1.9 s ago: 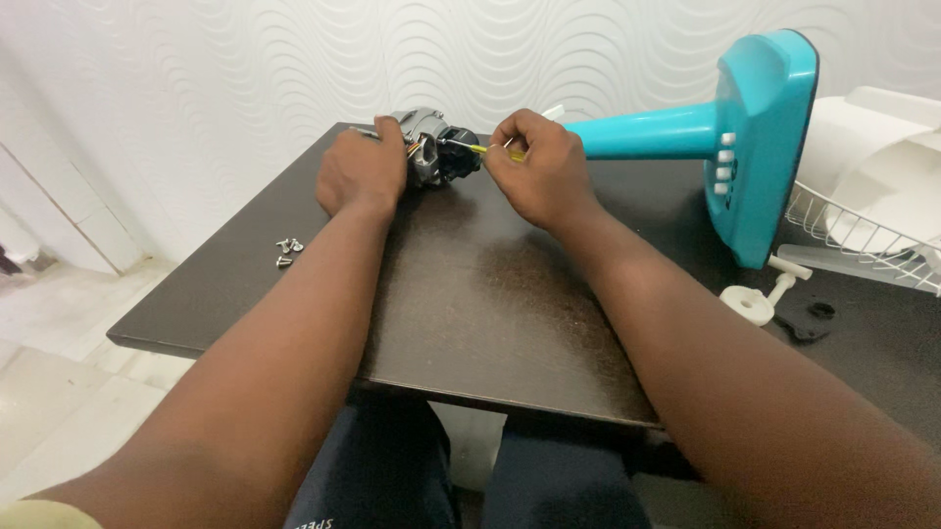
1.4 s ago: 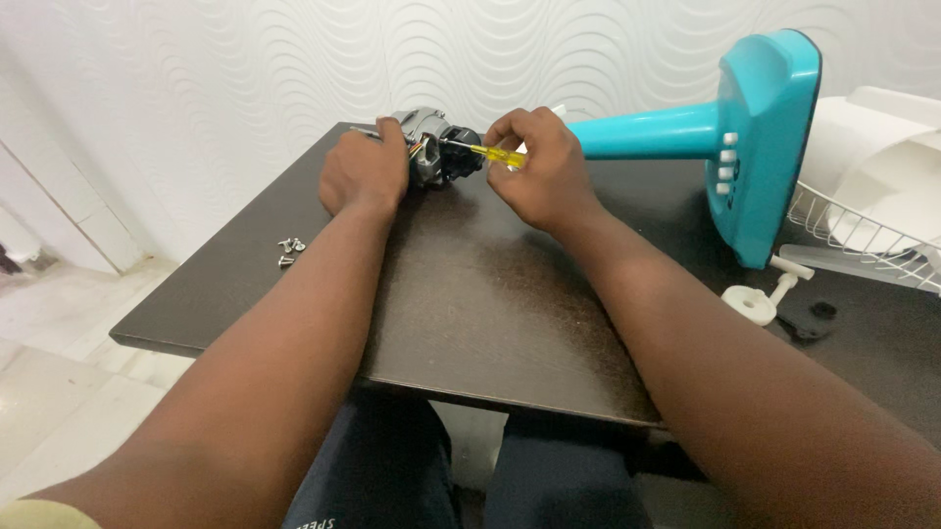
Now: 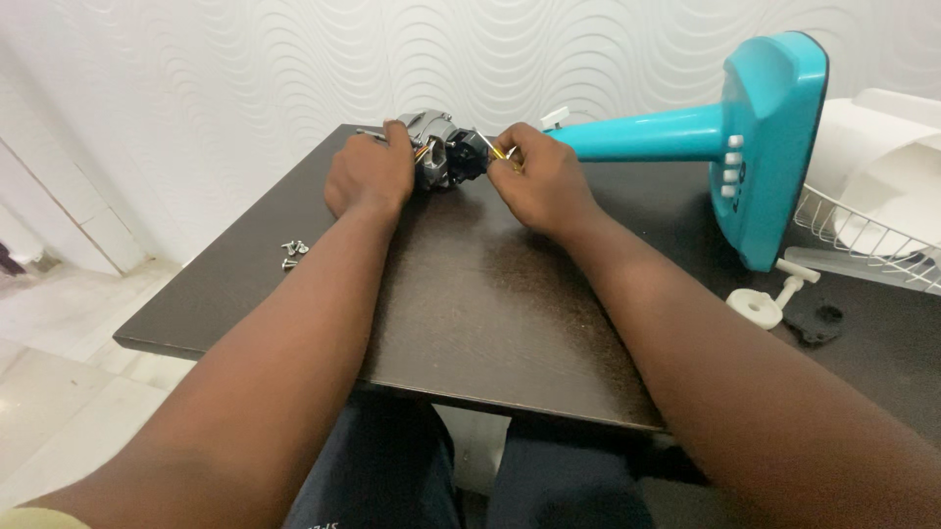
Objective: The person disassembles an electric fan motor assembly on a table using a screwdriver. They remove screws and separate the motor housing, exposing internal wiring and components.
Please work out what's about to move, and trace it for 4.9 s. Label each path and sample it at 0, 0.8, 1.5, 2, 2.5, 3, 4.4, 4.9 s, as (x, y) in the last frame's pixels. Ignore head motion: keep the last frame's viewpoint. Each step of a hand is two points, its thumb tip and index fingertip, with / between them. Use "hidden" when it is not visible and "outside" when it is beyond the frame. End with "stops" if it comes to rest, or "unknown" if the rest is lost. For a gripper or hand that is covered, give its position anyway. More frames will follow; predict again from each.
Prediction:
yellow-handled screwdriver: (498, 153) (486, 143) (493, 143) (483, 163) (488, 159) stops
left hand: (392, 120)/(377, 157) (422, 126)/(408, 158) (415, 121)/(392, 161) (389, 119)/(380, 163) stops
right hand: (497, 167)/(501, 157) (480, 164)/(488, 147) (485, 156)/(502, 144) (476, 180)/(500, 163) (483, 169)/(498, 159) (503, 150)/(508, 163) (499, 161)/(499, 155) (494, 163)/(498, 153)

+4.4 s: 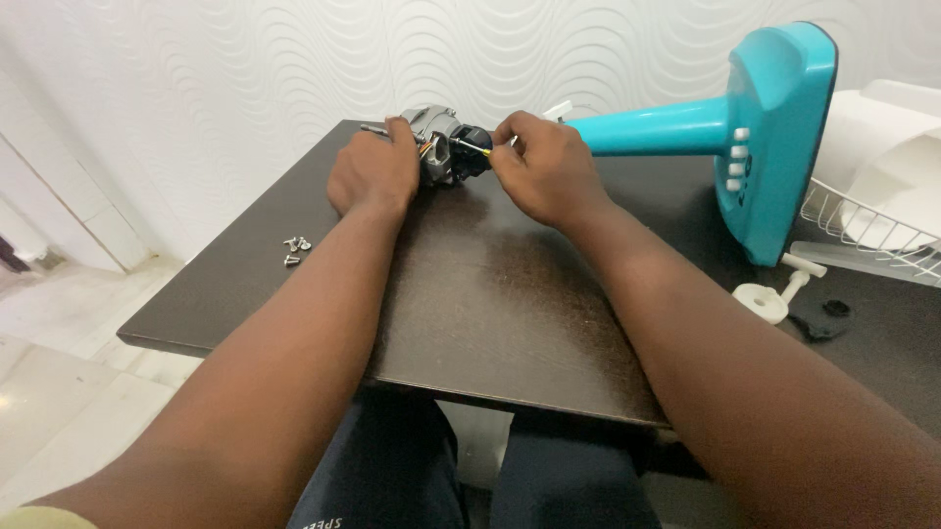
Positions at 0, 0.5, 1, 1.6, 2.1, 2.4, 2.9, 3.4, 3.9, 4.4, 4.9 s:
gray fan motor with black gearbox: (440, 145) (440, 145) (446, 147) (456, 150) stops
left hand: (393, 116)/(381, 157) (395, 116)/(380, 154) (404, 117)/(388, 158) (422, 119)/(409, 156) stops
right hand: (502, 155)/(502, 150) (497, 157)/(501, 148) (484, 161)/(493, 136) (481, 162)/(490, 143) (484, 165)/(491, 144) (478, 175)/(485, 142) (478, 171)/(487, 147) (477, 166)/(486, 147) (484, 167)/(500, 144) (483, 161)/(490, 142) (487, 159)/(486, 144)

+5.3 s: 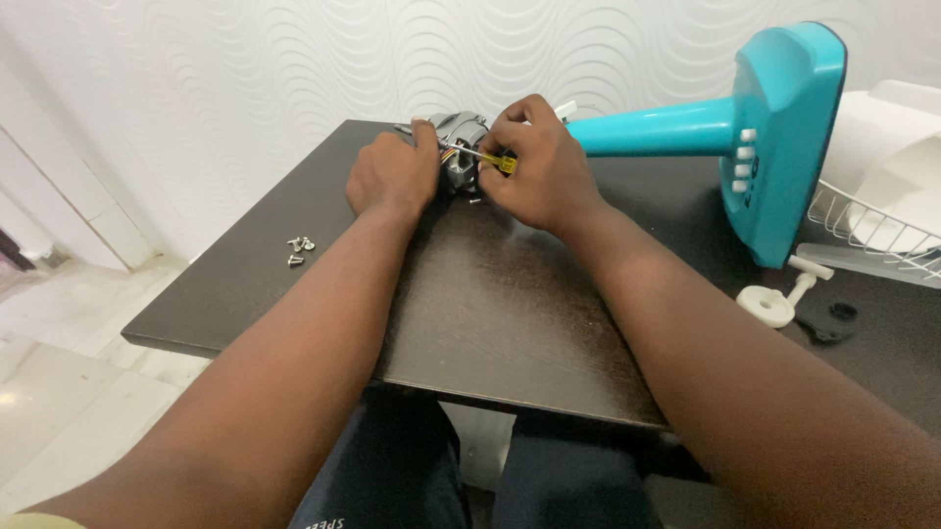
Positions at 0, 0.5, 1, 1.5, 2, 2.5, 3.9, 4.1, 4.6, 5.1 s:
yellow-handled screwdriver: (485, 157) (491, 173) (490, 195) (498, 192) (501, 189) (507, 192) (516, 185) (524, 196) (529, 207) (529, 212)
small silver screw: (475, 201) (475, 201) hidden hidden hidden hidden hidden (495, 214) stops
left hand: (421, 118)/(404, 157) (413, 111)/(403, 163) (406, 117)/(400, 150) (405, 112)/(397, 133) (465, 126)/(449, 143) (481, 160)/(470, 169) (495, 215)/(496, 174) (492, 218)/(495, 174) (493, 219)/(490, 212) (494, 216)/(491, 216)
right hand: (488, 169)/(489, 153) (486, 189)/(502, 179) (482, 224)/(488, 215) (490, 222)/(495, 213) (495, 218)/(501, 211) (501, 220)/(508, 210) (510, 202)/(515, 203) (526, 195)/(530, 207) (539, 209)/(554, 212) (534, 217)/(550, 212)

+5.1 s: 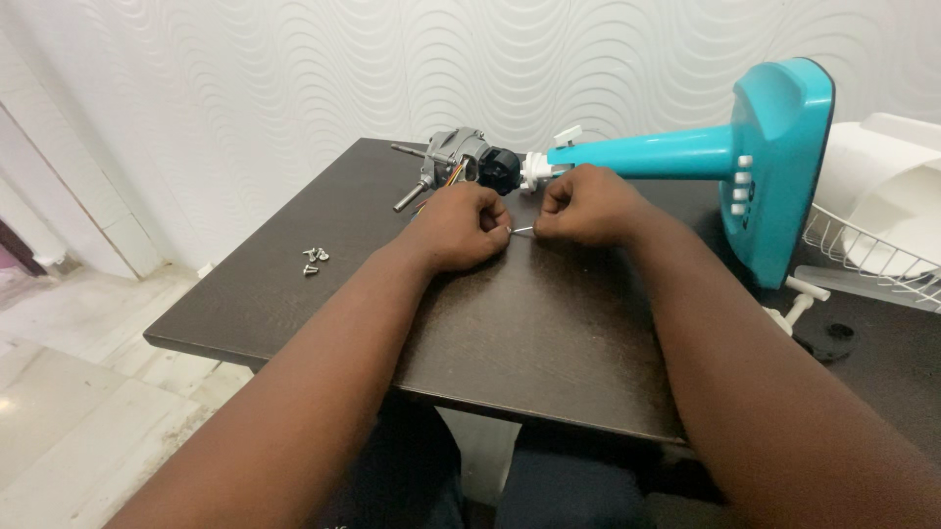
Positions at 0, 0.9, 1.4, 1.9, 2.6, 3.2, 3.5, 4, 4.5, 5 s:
left hand: (502, 231)/(498, 230) (501, 226)/(497, 226) (503, 229)/(500, 224) (502, 227)/(502, 221) (498, 228)/(495, 225) (440, 247)/(436, 248) (396, 265)/(387, 266) (341, 272)/(305, 240) (345, 267)/(278, 226) (327, 274)/(273, 227)

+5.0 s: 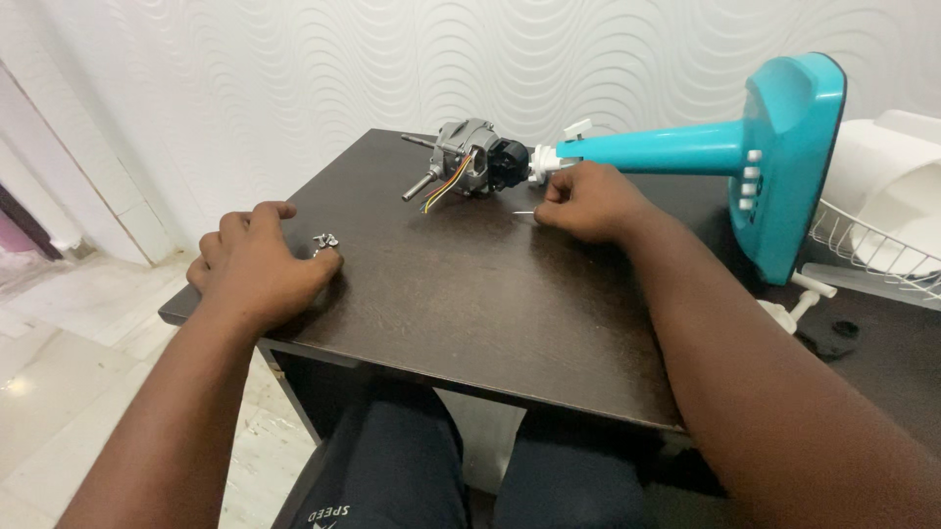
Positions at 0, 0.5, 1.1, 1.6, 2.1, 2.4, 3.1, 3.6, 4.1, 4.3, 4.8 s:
yellow-handled screwdriver: (535, 213) (535, 214) (528, 213) (523, 213) (541, 175) (537, 170) (541, 153) (547, 146) (535, 158) (530, 158) (526, 170)
left hand: (333, 262)/(282, 214) (330, 251)/(282, 220) (327, 251)/(301, 228) (338, 247)/(321, 213) (470, 233)/(466, 228) (489, 218)/(470, 213) (468, 182)/(437, 164) (490, 191)/(431, 124) (472, 185)/(422, 126) (468, 184)/(419, 124) (471, 186)/(418, 134)
right hand: (543, 216)/(556, 213) (543, 216)/(556, 214) (535, 217)/(548, 216) (526, 218)/(541, 215) (515, 206)/(536, 184) (511, 182)/(532, 149) (519, 171)/(534, 170) (527, 159)/(530, 181) (521, 174)/(514, 175) (524, 174)/(513, 167) (529, 188)/(511, 157)

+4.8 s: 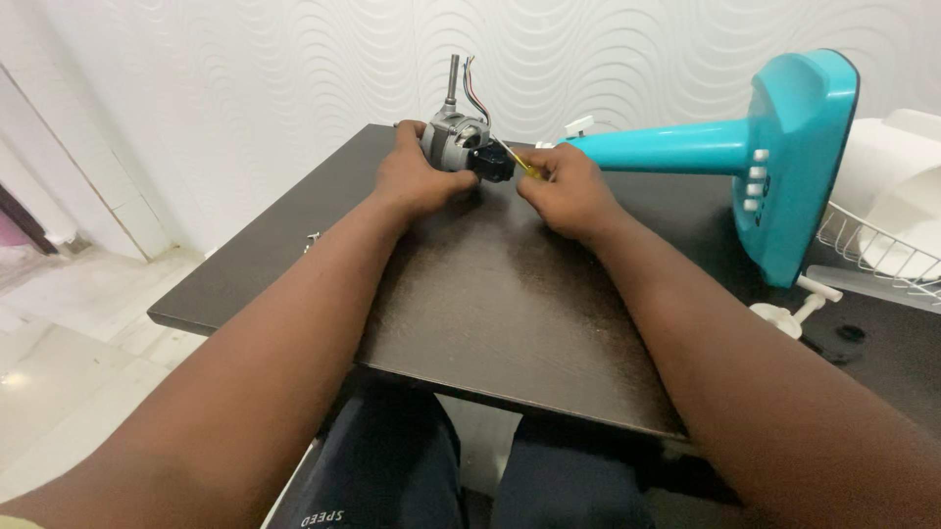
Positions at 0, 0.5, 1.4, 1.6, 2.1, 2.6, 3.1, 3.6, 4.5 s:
yellow-handled screwdriver: (525, 166) (509, 177) (513, 170) (513, 171) (510, 175) (515, 175) (519, 172) (516, 181) (513, 181)
right hand: (527, 184)/(510, 153) (498, 192)/(513, 183) (508, 176)/(518, 169) (510, 178)/(518, 171) (517, 170)/(521, 181) (507, 186)/(520, 171) (518, 184)/(521, 150) (516, 192)/(519, 158) (522, 187)/(517, 171)

